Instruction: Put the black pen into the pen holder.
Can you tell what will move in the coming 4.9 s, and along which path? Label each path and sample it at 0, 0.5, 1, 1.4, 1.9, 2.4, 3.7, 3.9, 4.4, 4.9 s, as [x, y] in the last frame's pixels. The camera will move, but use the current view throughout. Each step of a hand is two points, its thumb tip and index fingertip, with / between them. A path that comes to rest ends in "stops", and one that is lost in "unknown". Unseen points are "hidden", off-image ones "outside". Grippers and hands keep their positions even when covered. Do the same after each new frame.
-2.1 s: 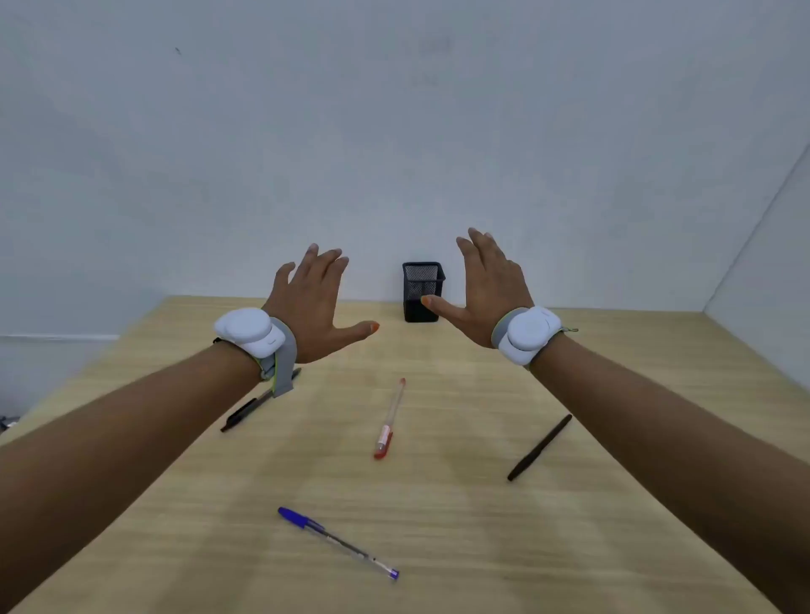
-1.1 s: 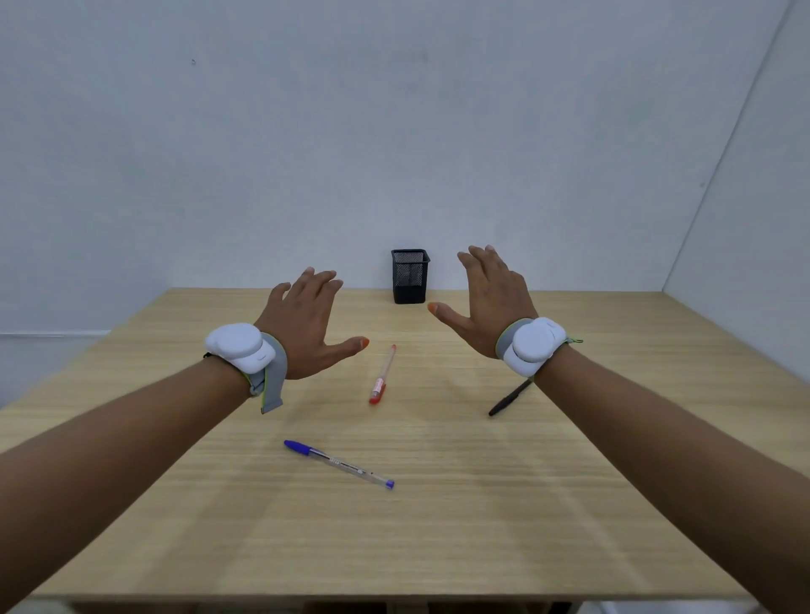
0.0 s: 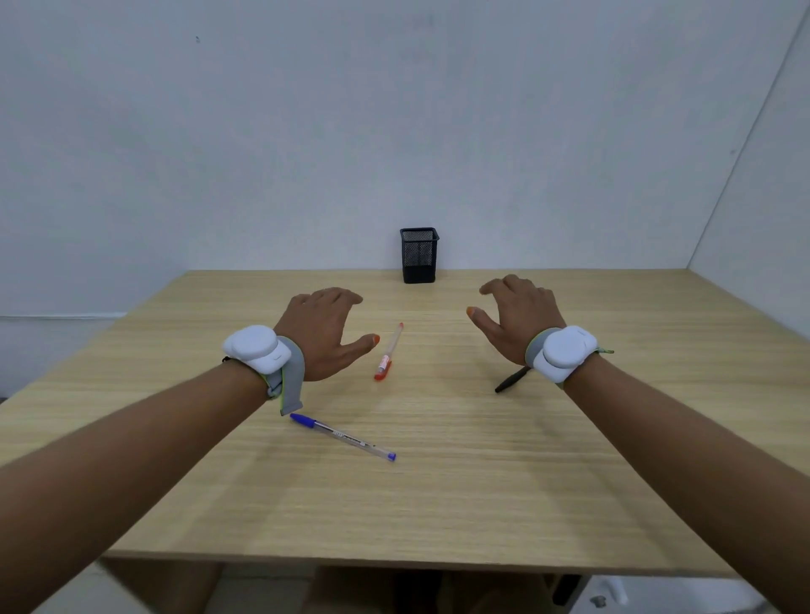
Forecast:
black pen: [516, 376] [516, 376] [512, 365] [509, 361] [499, 357] [461, 319] [429, 208] [437, 198] [449, 199] [442, 205]
left hand: [377, 334]/[360, 299] [386, 344]/[378, 348] [386, 341]/[383, 345] [385, 345]/[382, 344] [385, 346]/[382, 340] [387, 326]/[383, 324] [405, 262]/[402, 261] [405, 262]/[402, 262] [407, 279]/[402, 267] [414, 284]/[401, 267]
right hand: [475, 309]/[485, 298] [505, 354]/[497, 356] [517, 364]/[502, 363] [516, 357]/[499, 356] [514, 357]/[494, 354] [475, 325]/[460, 318] [427, 216]/[431, 209] [438, 201]/[446, 176] [450, 201]/[474, 168] [441, 210]/[445, 194]

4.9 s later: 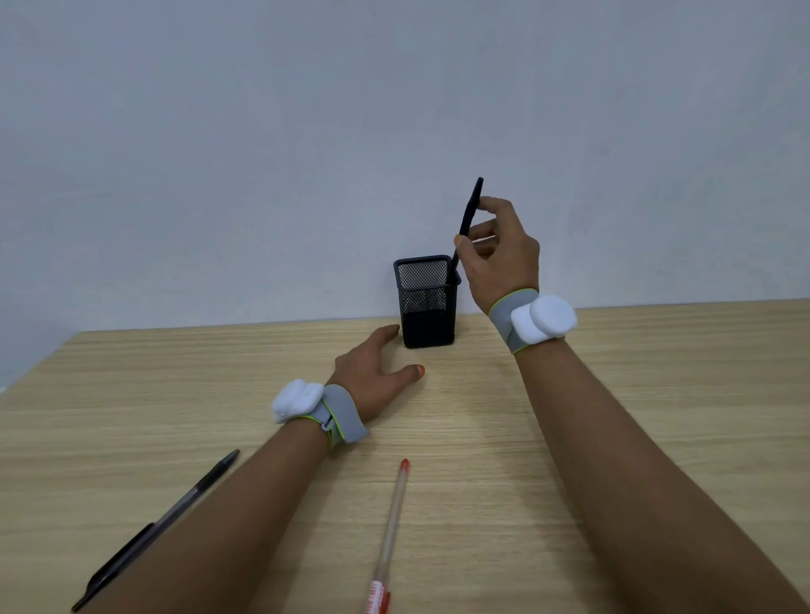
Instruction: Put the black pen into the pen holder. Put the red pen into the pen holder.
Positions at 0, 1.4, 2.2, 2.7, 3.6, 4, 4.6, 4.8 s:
black pen: [466, 228] [449, 280] [441, 280] [444, 284] [443, 291] stops
left hand: [423, 364]/[399, 325] [428, 362]/[403, 320] [427, 360]/[402, 319] [423, 355]/[399, 319] [394, 406]/[380, 374] [399, 467]/[384, 427] [410, 538]/[379, 518] [408, 548]/[378, 527]
right hand: [464, 237]/[471, 207] [443, 270]/[453, 274] [446, 266]/[460, 261] [445, 271]/[456, 266] [452, 341]/[462, 335] [447, 393]/[456, 395] [426, 460]/[433, 471] [428, 456]/[433, 471]

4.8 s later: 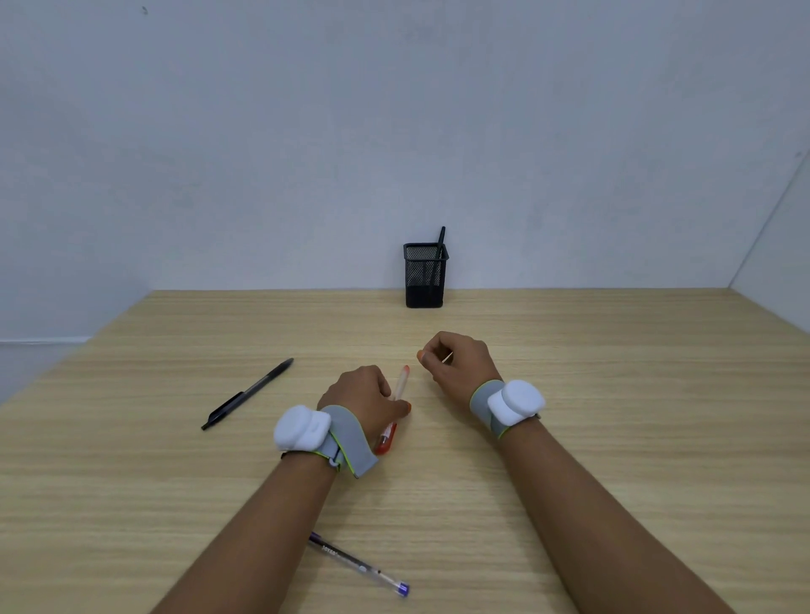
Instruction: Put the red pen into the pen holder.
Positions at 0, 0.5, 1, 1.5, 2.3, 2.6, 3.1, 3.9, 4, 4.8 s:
red pen: [395, 409] [393, 411] [388, 363] [397, 300] [424, 268] [431, 236] [448, 210] [444, 213] [441, 220] [426, 261]
left hand: [408, 404]/[390, 395] [398, 403]/[390, 401] [387, 357]/[389, 363] [397, 303]/[400, 302] [420, 274]/[424, 271] [410, 252]/[413, 245] [387, 262]/[393, 258] [376, 262]/[382, 261] [375, 262]/[380, 261] [367, 267]/[373, 264]
right hand: [422, 353]/[425, 361] [417, 362]/[421, 370] [421, 353]/[423, 365] [422, 325]/[417, 325] [424, 291]/[427, 281] [425, 256]/[431, 230] [443, 230]/[479, 163] [446, 226]/[466, 171] [446, 231]/[460, 179] [445, 245]/[438, 242]

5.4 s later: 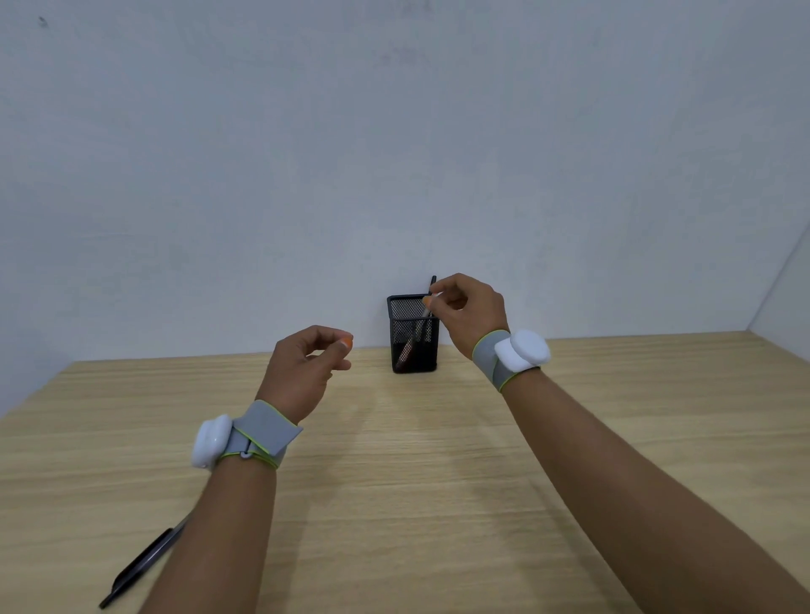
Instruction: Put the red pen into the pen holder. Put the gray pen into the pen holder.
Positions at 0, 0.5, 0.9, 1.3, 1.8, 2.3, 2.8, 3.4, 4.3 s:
gray pen with black clip: [175, 533] [175, 533] [175, 533] [175, 533] [175, 543] [195, 528] [264, 477] [291, 418] [344, 367]
left hand: [345, 341]/[351, 340] [304, 353]/[311, 352] [265, 376]/[267, 375] [254, 443]/[240, 437] [252, 468]/[244, 461] [253, 447]/[247, 448] [294, 385]/[294, 382] [292, 331]/[291, 325] [285, 336]/[283, 326]
right hand: [429, 299]/[430, 294] [392, 321]/[397, 321] [328, 350]/[335, 353] [319, 369]/[326, 372] [326, 368]/[335, 373] [334, 371]/[343, 374] [334, 377]/[342, 380] [329, 424]/[320, 420] [380, 358]/[386, 354]

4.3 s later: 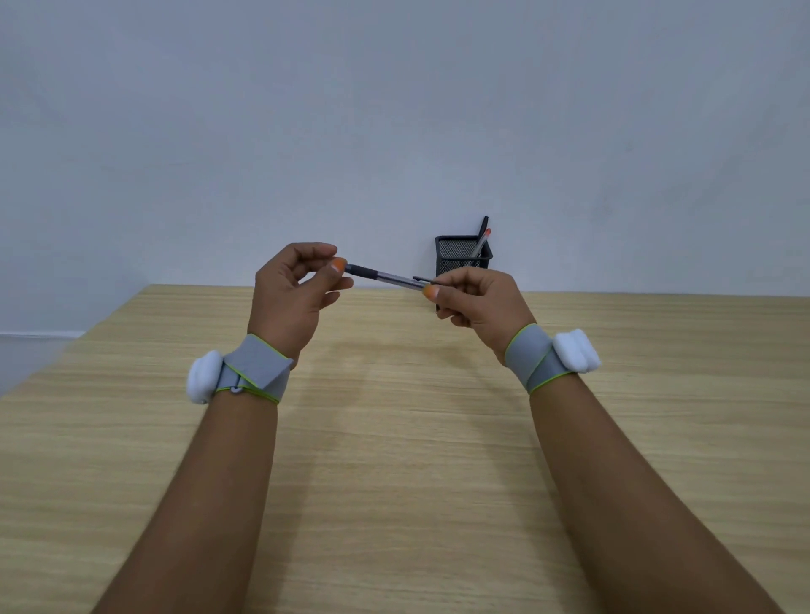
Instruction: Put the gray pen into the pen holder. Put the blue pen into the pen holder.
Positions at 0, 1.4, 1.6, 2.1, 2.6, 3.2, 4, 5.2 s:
gray pen with black clip: [400, 281] [494, 198] [492, 209] [480, 247] [479, 257] [477, 259] [477, 269] [477, 269]
left hand: [338, 263]/[336, 252] [448, 261]/[446, 240] [444, 259]/[444, 237] [430, 254]/[428, 235] [427, 253]/[427, 241] [428, 251]/[430, 242] [430, 259]/[432, 252] [426, 432]/[423, 401]
right hand: [428, 291]/[434, 288] [505, 184]/[514, 157] [504, 191]/[517, 166] [492, 222]/[492, 217] [490, 227]/[493, 221] [482, 227]/[481, 217] [480, 234]/[480, 240] [414, 403]/[415, 403]

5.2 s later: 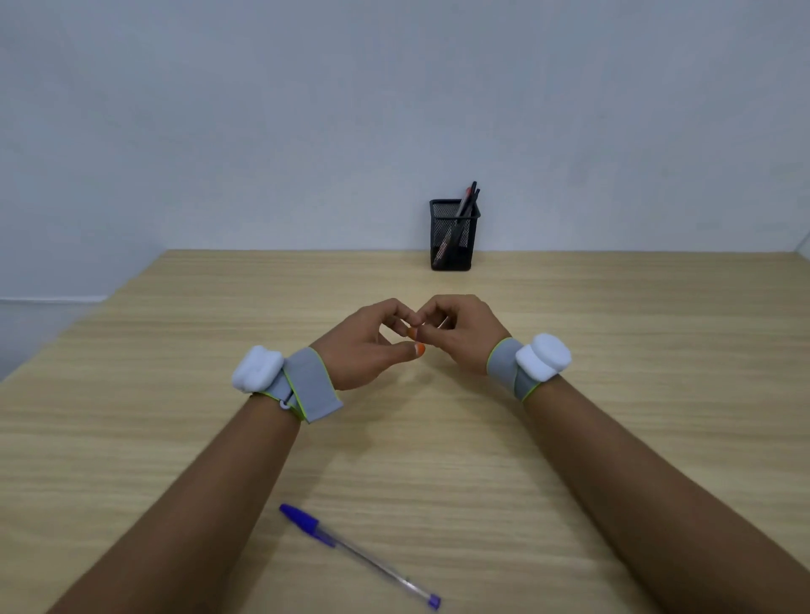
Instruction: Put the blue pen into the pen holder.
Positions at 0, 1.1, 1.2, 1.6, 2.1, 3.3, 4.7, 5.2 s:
blue-capped clear pen: [359, 555] [359, 555] [359, 555] [362, 554] [377, 515] [357, 365] [449, 180] [476, 143]
left hand: [422, 348]/[419, 327] [435, 590]/[453, 539] [433, 596]/[450, 544] [439, 597]/[441, 556] [444, 522]/[448, 513] [341, 309]/[353, 296] [441, 187]/[447, 175] [432, 170]/[436, 161]
right hand: [412, 332]/[413, 330] [414, 351]/[410, 355] [415, 353]/[411, 357] [414, 355]/[411, 359] [415, 356]/[411, 360] [394, 360]/[378, 377] [446, 205]/[439, 206] [487, 168]/[480, 162]

